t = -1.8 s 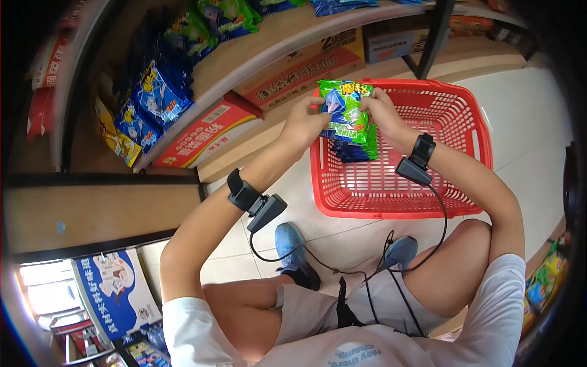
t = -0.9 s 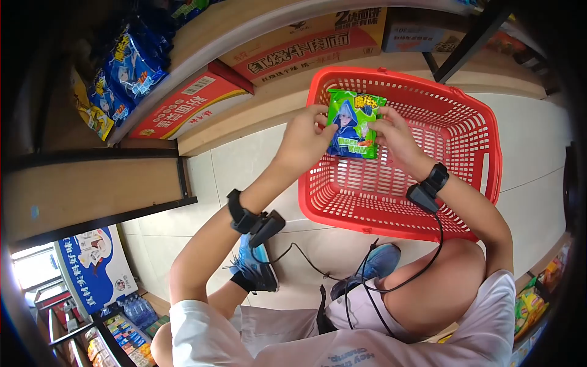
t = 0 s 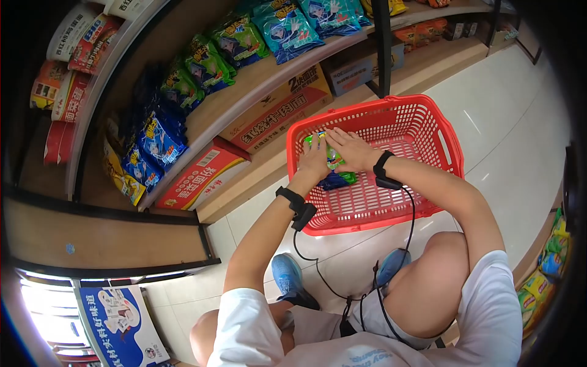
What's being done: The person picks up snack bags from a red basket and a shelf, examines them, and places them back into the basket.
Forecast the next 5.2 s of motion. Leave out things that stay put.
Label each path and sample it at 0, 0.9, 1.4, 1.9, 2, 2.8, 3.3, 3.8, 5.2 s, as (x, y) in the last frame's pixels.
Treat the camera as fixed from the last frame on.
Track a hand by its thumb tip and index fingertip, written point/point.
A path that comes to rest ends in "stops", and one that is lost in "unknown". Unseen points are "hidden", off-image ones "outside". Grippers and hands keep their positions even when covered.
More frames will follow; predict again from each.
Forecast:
green snack bag: (210, 67) (210, 67) (210, 67) (210, 67) (212, 66) (224, 71) (298, 100) (322, 147) (316, 156)
left hand: (331, 172)/(324, 137) (303, 138)/(297, 127) (212, 73)/(211, 70) (206, 85)/(204, 81) (210, 85)/(205, 80) (199, 87)/(190, 81) (273, 102)/(269, 94) (307, 135)/(312, 139) (307, 130)/(300, 125)
right hand: (339, 169)/(326, 136) (319, 125)/(315, 114) (225, 69)/(229, 64) (218, 77)/(222, 64) (215, 74)/(219, 60) (214, 70)/(221, 62) (307, 98)/(305, 100) (333, 143)/(337, 138) (324, 140)/(324, 126)

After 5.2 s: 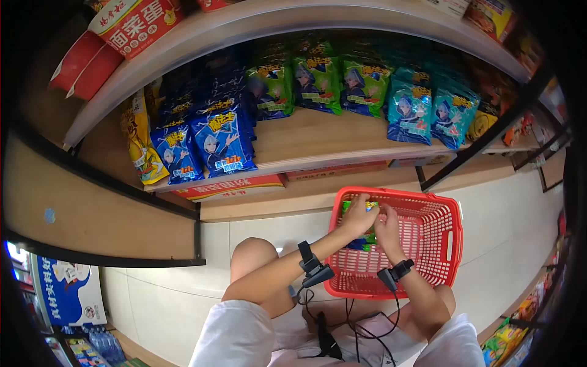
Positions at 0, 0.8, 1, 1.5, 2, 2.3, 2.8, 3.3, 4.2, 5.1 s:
green snack bag: (270, 92) (270, 92) (270, 92) (275, 78) (283, 89) (349, 121) (389, 197) (365, 221) stops
left hand: (375, 207)/(366, 194) (273, 116)/(271, 105) (257, 113)/(264, 102) (272, 107)/(281, 101) (272, 104)/(278, 98) (335, 134)/(331, 122) (383, 212)/(382, 201) (358, 232)/(349, 231) (350, 239)/(358, 206) (372, 184)/(366, 174)
right hand: (378, 216)/(382, 205) (323, 137)/(322, 130) (296, 107)/(301, 99) (288, 98)/(296, 92) (307, 100)/(307, 97) (376, 139)/(378, 138) (411, 204)/(406, 203) (382, 227)/(386, 225) (362, 238)/(367, 209) (335, 249)/(325, 249)

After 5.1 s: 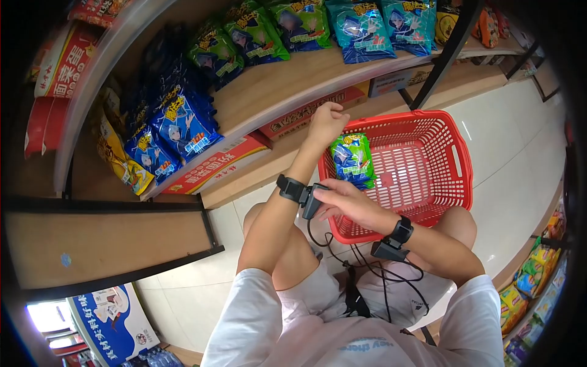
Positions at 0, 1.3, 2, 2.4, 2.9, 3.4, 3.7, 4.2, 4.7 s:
left hand: (347, 115)/(339, 108) (362, 115)/(358, 111) (364, 122)/(358, 117) (363, 112)/(360, 106) (279, 75)/(283, 75) (262, 81)/(258, 73) (254, 76)/(250, 65) (249, 72)/(247, 66) (262, 68)/(258, 56)
right hand: (318, 192)/(311, 195) (329, 188)/(329, 191) (325, 192)/(321, 197) (322, 194)/(317, 194) (340, 139)/(338, 136) (282, 77)/(288, 71) (266, 55)/(276, 46) (270, 53)/(285, 49) (264, 51)/(281, 48)

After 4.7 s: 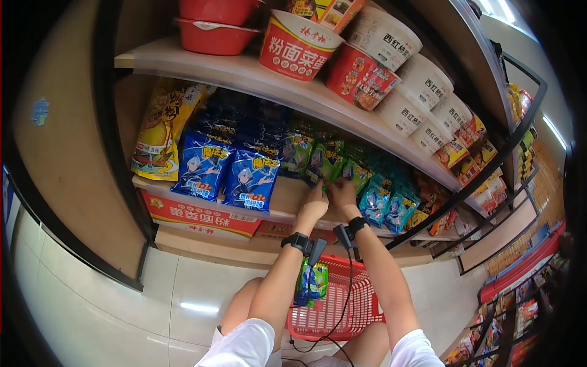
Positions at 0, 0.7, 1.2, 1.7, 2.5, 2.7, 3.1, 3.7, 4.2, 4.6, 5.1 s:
green snack bag: (325, 165) (363, 235) (345, 264) (324, 272) (322, 281) stops
left hand: (321, 191)/(319, 179) (355, 231)/(350, 224) (336, 267)/(329, 256) (318, 274)/(309, 273) (361, 253)/(360, 257) (355, 247)/(354, 250) (352, 240)/(352, 244) (347, 236)/(351, 241) (348, 235)/(348, 238) (355, 237)/(358, 243) (358, 235)/(361, 239)
right hand: (327, 181)/(333, 185) (374, 251)/(372, 252) (359, 267)/(356, 265) (335, 275)/(338, 273) (325, 292)/(319, 284) (316, 293)/(313, 285) (317, 294)/(315, 283) (320, 291)/(324, 283) (319, 291)/(326, 286) (316, 294)/(323, 286) (313, 295)/(318, 286)

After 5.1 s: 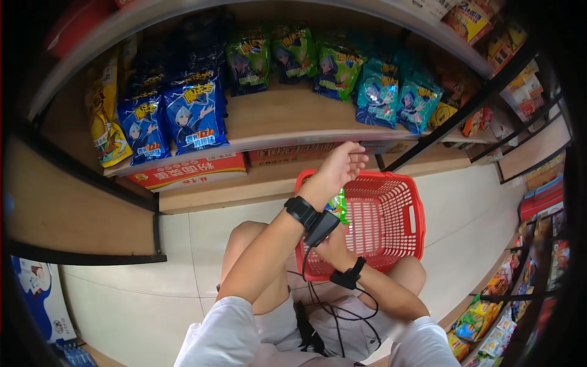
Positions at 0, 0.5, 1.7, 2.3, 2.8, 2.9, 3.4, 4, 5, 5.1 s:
green snack bag: (338, 72) (338, 72) (340, 73) (365, 100) (380, 143) (374, 153) (360, 175) (353, 176) (328, 199) (326, 199)
left hand: (357, 145)/(363, 150) (315, 91)/(313, 82) (328, 94)/(316, 81) (343, 105)/(337, 94) (370, 149)/(363, 129) (368, 160)/(363, 138) (349, 192)/(345, 169) (348, 184)/(336, 174) (324, 211)/(328, 176) (320, 213)/(324, 180)
right hand: (306, 235)/(311, 224) (363, 147)/(363, 138) (346, 84)/(348, 77) (377, 114)/(388, 108) (401, 157)/(402, 152) (396, 163)/(396, 159) (381, 181)/(378, 172) (371, 177)/(373, 167) (333, 212)/(340, 182) (330, 214)/(337, 184)

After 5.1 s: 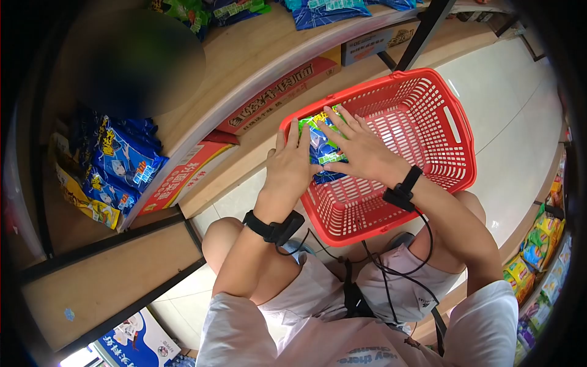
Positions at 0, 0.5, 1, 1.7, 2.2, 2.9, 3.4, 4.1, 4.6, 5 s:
green snack bag: (145, 60) (145, 60) (145, 60) (145, 60) (145, 60) (146, 66) (295, 89) (374, 201) (355, 196) (347, 195)
left hand: (318, 169)/(305, 126) (314, 179)/(302, 127) (315, 179)/(299, 128) (140, 111)/(144, 94) (126, 111)/(131, 91) (136, 90)/(146, 76) (259, 85)/(245, 71) (371, 204)/(363, 209) (355, 198)/(353, 199) (358, 195)/(353, 197)

